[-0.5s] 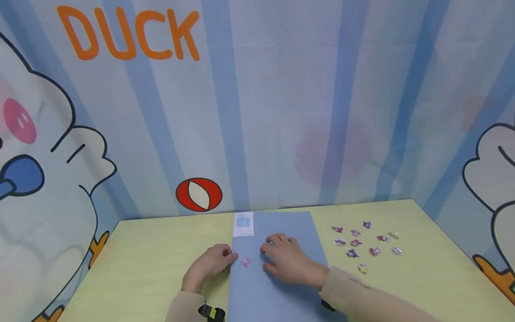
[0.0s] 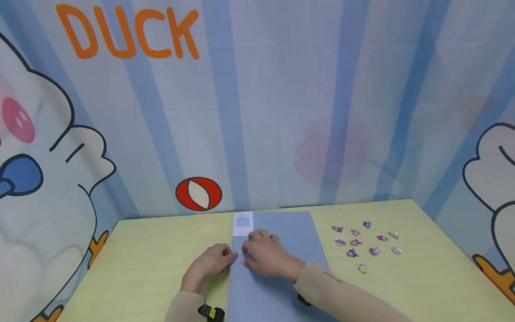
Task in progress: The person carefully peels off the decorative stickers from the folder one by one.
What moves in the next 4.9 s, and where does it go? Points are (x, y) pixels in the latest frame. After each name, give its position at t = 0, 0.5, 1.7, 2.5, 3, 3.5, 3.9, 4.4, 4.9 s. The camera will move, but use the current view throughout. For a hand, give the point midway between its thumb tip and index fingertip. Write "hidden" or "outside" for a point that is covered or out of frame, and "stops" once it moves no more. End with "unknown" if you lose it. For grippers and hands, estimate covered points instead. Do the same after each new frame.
small pale pink sticker: (245, 262) (244, 262) (290, 219) (336, 209) (345, 221) hidden hidden hidden (347, 223)
right hand: (245, 250) (245, 249) (288, 212) (332, 203) (339, 215) (340, 218) (337, 210) (323, 210) (321, 224)

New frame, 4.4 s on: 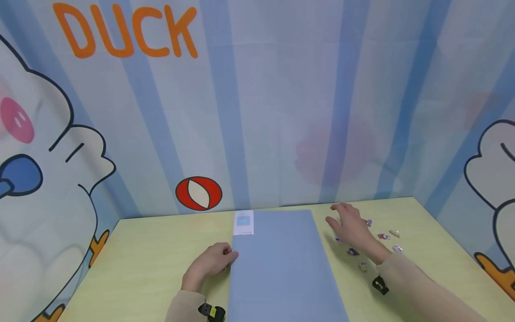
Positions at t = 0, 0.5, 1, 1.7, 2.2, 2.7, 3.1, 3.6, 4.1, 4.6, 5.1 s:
light blue folder: (282, 267) (282, 267) (282, 267) (282, 267) (284, 260) (291, 252) (291, 253) (289, 237) (295, 226) (295, 239) (281, 237)
left hand: (235, 250) (235, 250) (236, 250) (234, 249) (237, 250) (267, 244) (282, 227) (280, 211) (268, 215) (256, 224) (239, 220)
right hand: (323, 209) (322, 222) (325, 232) (320, 233) (307, 239) (296, 224) (281, 226) (270, 224) (253, 227) (302, 186) (320, 192)

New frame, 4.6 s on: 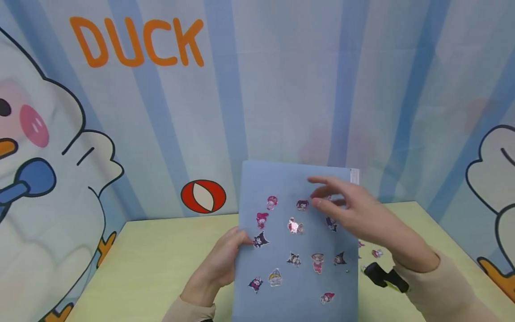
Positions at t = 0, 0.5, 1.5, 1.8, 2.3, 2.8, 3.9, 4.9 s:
light blue folder: (297, 241) (283, 239) (275, 250) (273, 257) stops
long pink character sticker: (317, 262) (317, 262) (317, 262) (317, 262) (317, 262) (317, 262) (288, 255) (255, 241)
left hand: (259, 227) (242, 223) (229, 247) (230, 253) (230, 253) (266, 244) (284, 247) (252, 236)
right hand: (304, 189) (322, 196) (304, 225) (302, 233) stops

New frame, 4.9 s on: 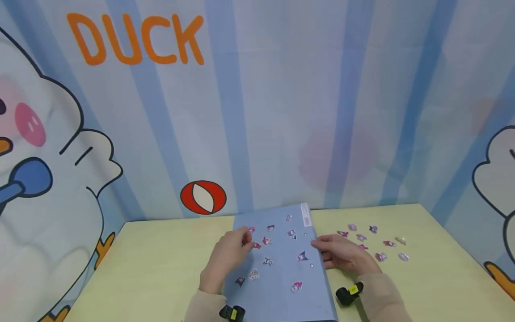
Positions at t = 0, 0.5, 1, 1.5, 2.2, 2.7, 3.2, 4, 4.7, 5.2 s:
long pink character sticker: (255, 245) (216, 257) (207, 263) stops
small black and white character sticker: (267, 261) (267, 261) (267, 261) (267, 261) (267, 261) (267, 261) (270, 263) (269, 262) (243, 252) (199, 256)
left hand: (252, 238) (215, 247) (205, 255) (203, 254) (236, 247) (265, 249) (268, 254) (267, 253) (241, 246) (202, 250)

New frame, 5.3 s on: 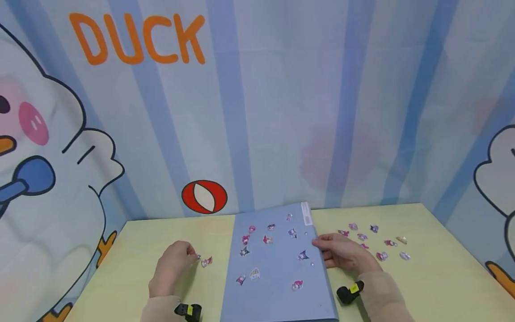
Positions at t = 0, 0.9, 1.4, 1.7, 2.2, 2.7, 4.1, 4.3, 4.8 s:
small black and white character sticker: (197, 257) (189, 261) stops
left hand: (200, 251) (190, 253) (189, 253) (195, 246) (236, 243) (273, 258) (301, 275) stops

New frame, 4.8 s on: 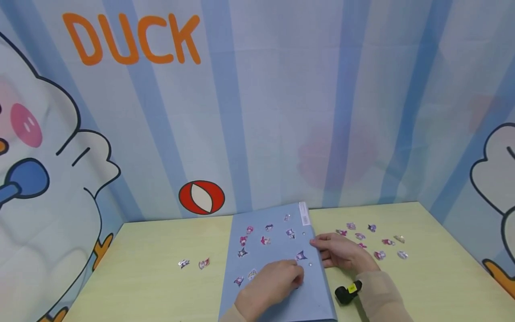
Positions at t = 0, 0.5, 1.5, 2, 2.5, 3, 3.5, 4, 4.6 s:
pink and white character sticker: (296, 284) (275, 271) (204, 269) (188, 277) (185, 281) stops
left hand: (296, 275) (274, 259) (209, 257) (195, 263) (191, 266) (189, 263) (204, 256) (240, 256) (276, 249)

